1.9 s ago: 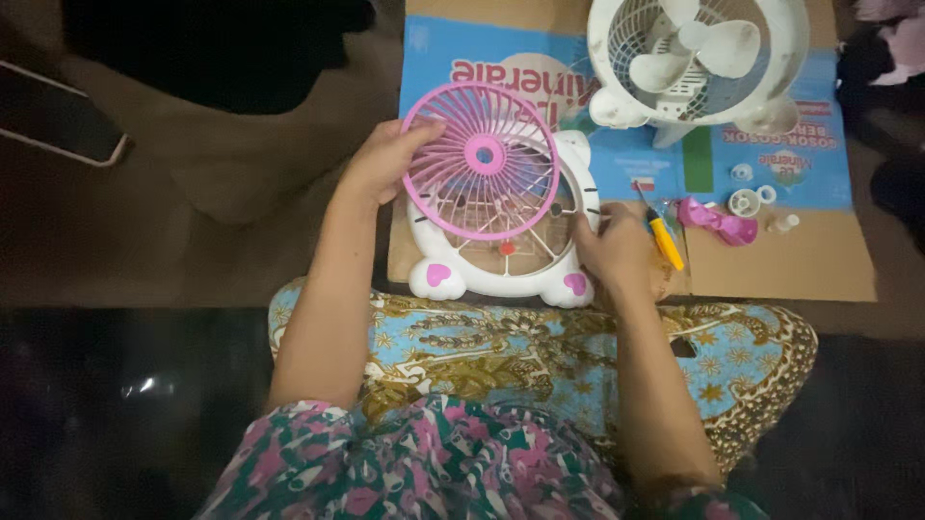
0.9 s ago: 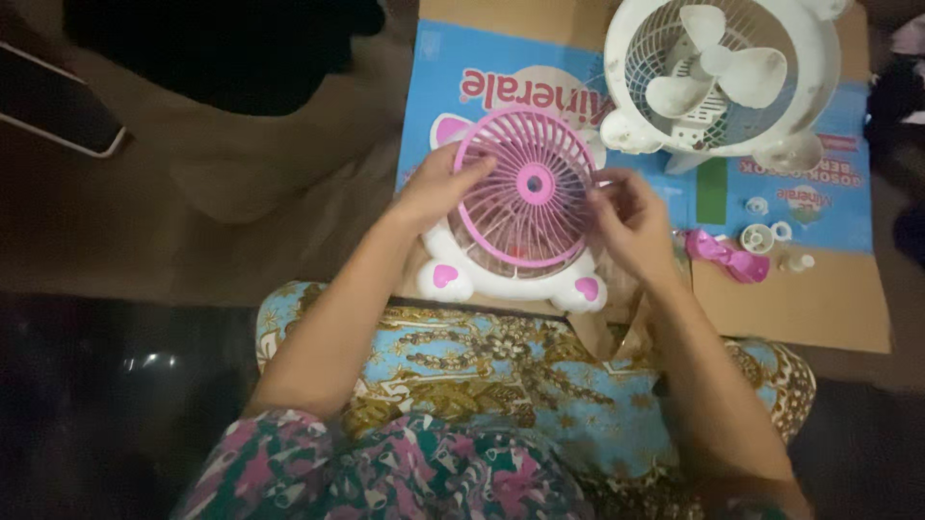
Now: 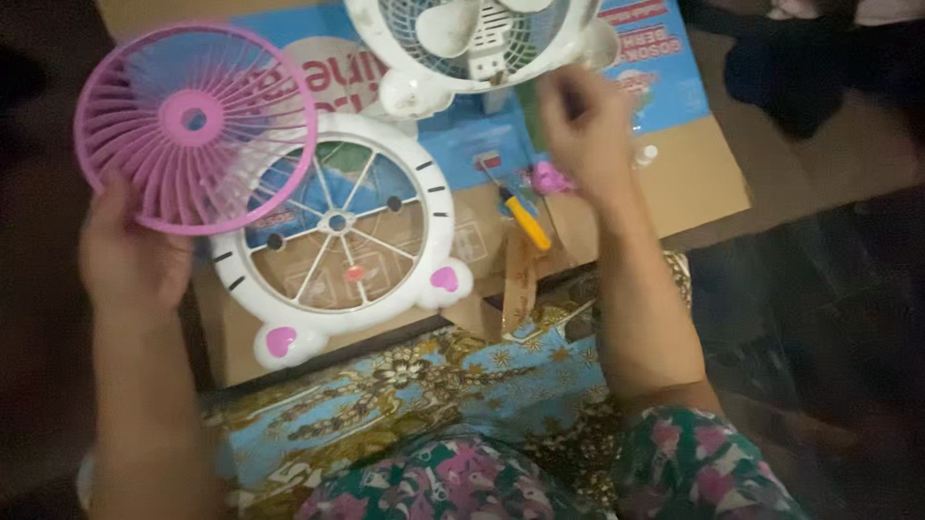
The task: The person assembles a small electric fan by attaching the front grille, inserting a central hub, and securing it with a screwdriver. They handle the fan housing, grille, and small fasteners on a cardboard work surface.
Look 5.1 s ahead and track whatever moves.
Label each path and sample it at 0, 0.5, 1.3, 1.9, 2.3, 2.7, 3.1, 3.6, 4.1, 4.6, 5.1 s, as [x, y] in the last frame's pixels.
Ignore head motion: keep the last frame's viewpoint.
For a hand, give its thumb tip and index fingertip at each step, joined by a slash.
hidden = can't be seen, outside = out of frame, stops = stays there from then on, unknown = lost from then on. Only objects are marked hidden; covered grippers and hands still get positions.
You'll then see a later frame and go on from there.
pink round fan grille: [195, 127] [199, 133] [178, 122] [189, 123] [206, 122] [204, 122] [236, 108] [262, 102] stops
white plastic hub pin: [645, 155] [614, 147] [557, 133] [362, 238] [378, 229] [370, 232] [361, 235] [327, 225] [255, 222] [259, 222] [337, 223]
left hand: [110, 175]/[133, 143] [128, 171]/[145, 135] [70, 173]/[98, 145] [75, 163]/[99, 134] [98, 158]/[112, 135] [103, 157]/[120, 133] [182, 150]/[187, 122] [252, 175]/[236, 193] [197, 182]/[195, 179] [216, 189]/[214, 183] [319, 227]/[317, 216]
right hand: [549, 90]/[551, 94] [647, 129]/[661, 122] [585, 144]/[581, 128] [369, 251]/[376, 235] [365, 239]/[389, 216] [377, 233]/[389, 206] [373, 220]/[352, 210] [346, 218]/[347, 205] [310, 225]/[307, 214] [272, 215]/[271, 197] [348, 218]/[355, 201]

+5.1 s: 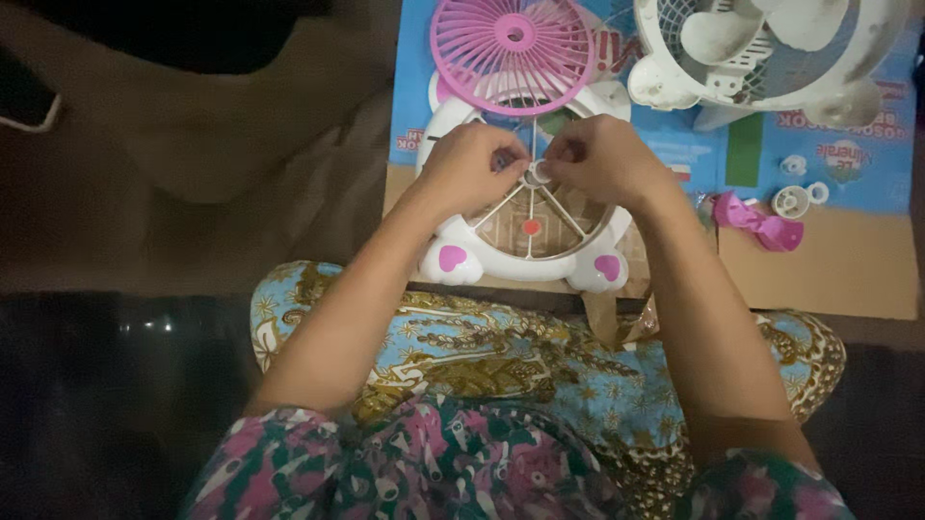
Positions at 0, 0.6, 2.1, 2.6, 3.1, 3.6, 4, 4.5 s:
left hand: [525, 170]/[523, 160] [529, 180]/[523, 166] [520, 173]/[514, 171] [513, 172]/[513, 173] [513, 171]/[509, 176] [527, 177]/[525, 163] [521, 184]/[521, 171] [512, 180]/[517, 170]
right hand: [546, 173]/[555, 161] [556, 185]/[559, 169] [542, 194]/[553, 167] [535, 188]/[545, 161] [550, 170]/[551, 152] [539, 180]/[544, 163] stops

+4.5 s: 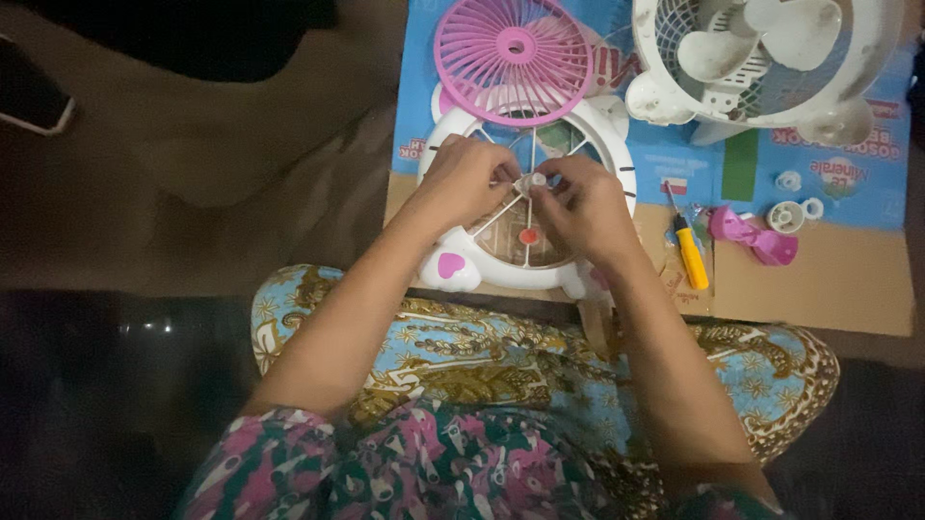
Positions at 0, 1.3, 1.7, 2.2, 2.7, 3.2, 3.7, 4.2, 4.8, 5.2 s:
white plastic hub pin: [536, 182] [615, 168] stops
white round knob cap: [786, 217] [786, 217] [788, 214] [784, 215] [772, 190] [762, 183] [755, 180] [751, 185] [761, 179] [767, 180]
left hand: [508, 187]/[513, 178] [515, 162]/[519, 150] [514, 162]/[517, 151] [520, 155]/[522, 151] [758, 207]/[774, 179] [762, 185]/[754, 180] [742, 194]/[750, 177] [733, 199]/[739, 180] [734, 191]/[746, 176] [733, 191]/[750, 177]
right hand: [535, 191]/[541, 170] [821, 218]/[823, 216] [822, 219]/[827, 214] [800, 215]/[816, 221] [795, 190]/[809, 196] [783, 195]/[796, 192] [767, 195]/[780, 166] [771, 197]/[768, 172] [777, 196]/[779, 166] [776, 190]/[781, 174]

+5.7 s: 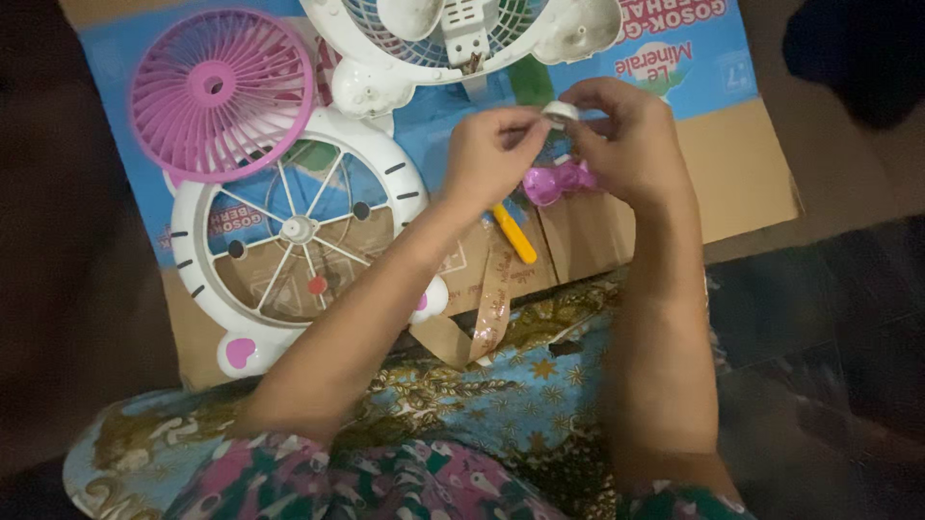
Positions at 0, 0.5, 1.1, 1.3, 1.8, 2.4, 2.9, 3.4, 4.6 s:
white round knob cap: [559, 114] [561, 126] [608, 129] [617, 130] [624, 128] [617, 139] [637, 105] stops
pink plastic bow: [559, 179] [559, 179] [559, 179] [572, 183] [570, 196] stops
left hand: [543, 127]/[542, 118] [548, 127]/[542, 127] [523, 170]/[526, 158] [535, 191]/[546, 178] [517, 164]/[518, 145] [516, 149]/[515, 143] [518, 151]/[515, 139] [529, 157]/[534, 140] [504, 147]/[507, 137]
right hand: [572, 125]/[570, 102] [562, 145]/[565, 115] [600, 131]/[621, 114] [604, 133]/[630, 109] [608, 145]/[628, 107] [600, 179]/[631, 108] [569, 146]/[572, 149] [571, 152]/[573, 145] [584, 131]/[586, 135]

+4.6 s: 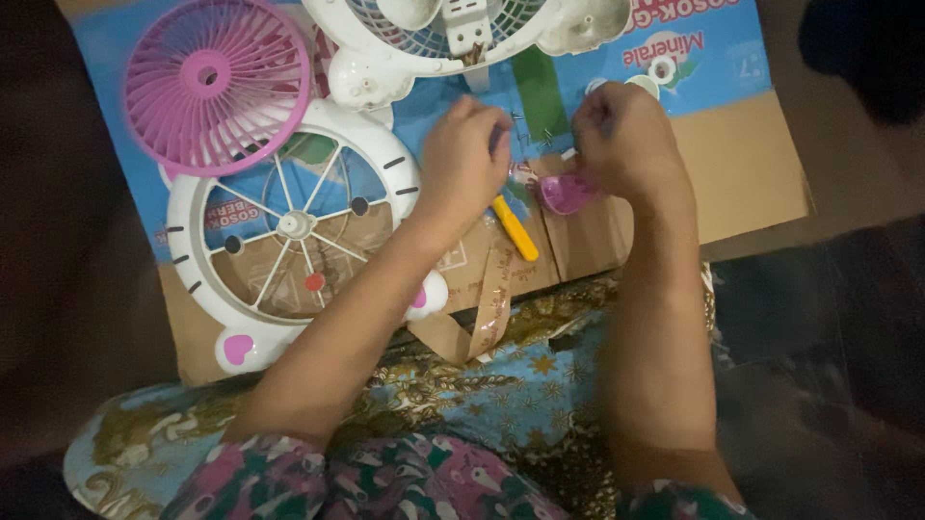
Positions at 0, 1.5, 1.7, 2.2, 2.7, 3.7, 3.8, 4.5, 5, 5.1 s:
left hand: [503, 137]/[505, 126] [543, 154]/[544, 146] [552, 150]/[551, 137] [555, 148]/[553, 144] [522, 131]/[524, 120] [508, 140]/[509, 110] [509, 137]/[513, 108] [511, 131]/[516, 112] [517, 135]/[513, 129] [514, 136]/[510, 131]
right hand: [584, 118]/[586, 122] [593, 147]/[578, 155] [593, 152]/[592, 132] [597, 132]/[591, 122] [605, 125]/[596, 116] [598, 138]/[597, 120] [603, 124]/[596, 113] [590, 137]/[588, 116] [586, 132]/[581, 114] [586, 132]/[582, 112]

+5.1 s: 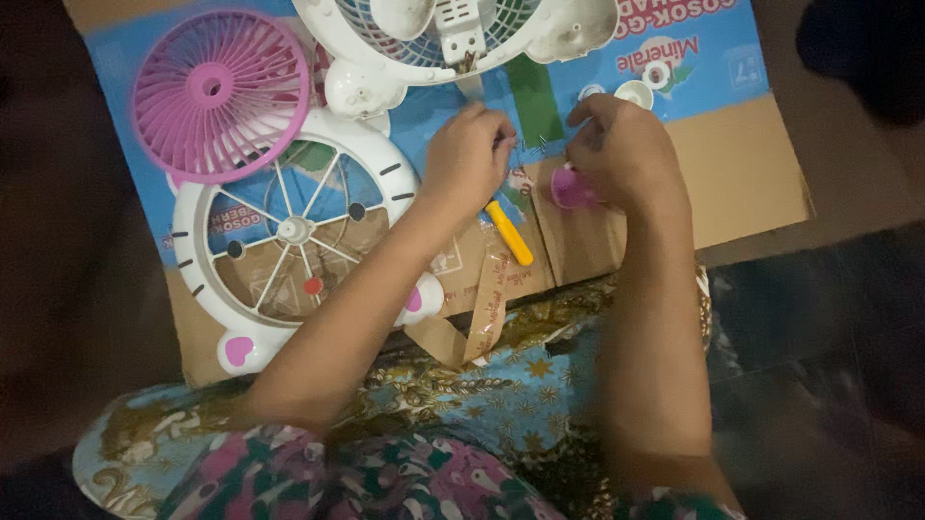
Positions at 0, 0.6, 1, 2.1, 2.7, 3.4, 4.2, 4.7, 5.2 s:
small metal screw: hidden [512, 150] [504, 167] [249, 215] [253, 236] [273, 244] hidden hidden hidden
left hand: [509, 142]/[506, 137] [509, 152]/[505, 144] [500, 175]/[492, 166] [244, 225]/[249, 210] [244, 246]/[258, 236] [260, 254]/[275, 246] [218, 243]/[224, 239] [186, 252]/[197, 254] [186, 254]/[195, 255]
right hand: [581, 139]/[577, 119] [582, 129]/[572, 117] [574, 134]/[570, 110] [615, 61]/[612, 70] [316, 244]/[300, 226] [291, 258]/[282, 243] [297, 242]/[291, 233] [278, 254]/[265, 243] [279, 255]/[261, 244]

